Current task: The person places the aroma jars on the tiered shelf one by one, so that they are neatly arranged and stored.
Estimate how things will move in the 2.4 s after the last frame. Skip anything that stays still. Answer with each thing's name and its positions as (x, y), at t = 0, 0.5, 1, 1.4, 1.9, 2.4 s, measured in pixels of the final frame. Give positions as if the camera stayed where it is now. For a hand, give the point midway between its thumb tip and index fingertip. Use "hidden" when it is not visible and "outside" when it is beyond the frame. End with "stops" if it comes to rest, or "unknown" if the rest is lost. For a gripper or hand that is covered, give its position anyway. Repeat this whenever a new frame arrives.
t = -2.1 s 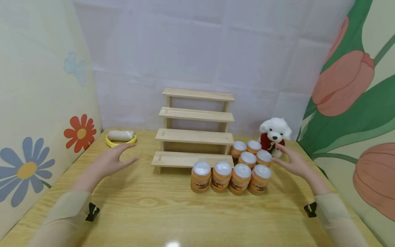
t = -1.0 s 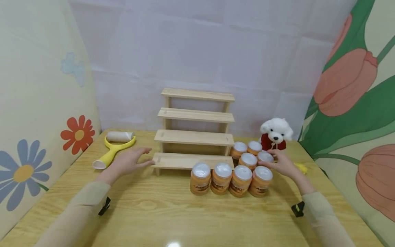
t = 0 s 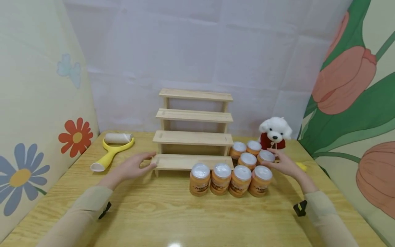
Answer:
orange aroma jar with white lid: (265, 161) (266, 160) (273, 156) (272, 144) (260, 126) (236, 113)
right hand: (251, 155) (252, 158) (260, 148) (260, 134) (250, 116) (226, 103)

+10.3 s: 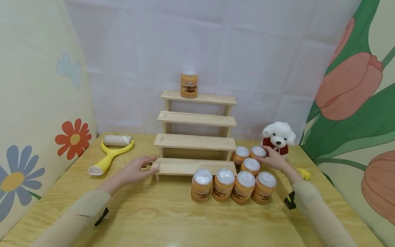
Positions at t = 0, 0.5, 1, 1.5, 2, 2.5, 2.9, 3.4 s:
orange aroma jar with white lid: (257, 155) (258, 155) (262, 159) (266, 155) (266, 142) (256, 129) (242, 118) (231, 98)
right hand: (244, 151) (244, 152) (247, 156) (254, 147) (254, 134) (244, 122) (231, 110) (220, 91)

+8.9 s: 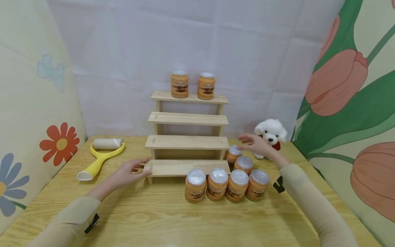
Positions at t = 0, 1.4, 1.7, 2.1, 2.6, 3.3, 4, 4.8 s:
orange aroma jar with white lid: (233, 155) (240, 154) (240, 153) (242, 153) (248, 154) (249, 144) (237, 131) (209, 116)
right hand: (224, 142) (230, 146) (227, 148) (230, 150) (235, 151) (237, 138) (225, 123) (196, 107)

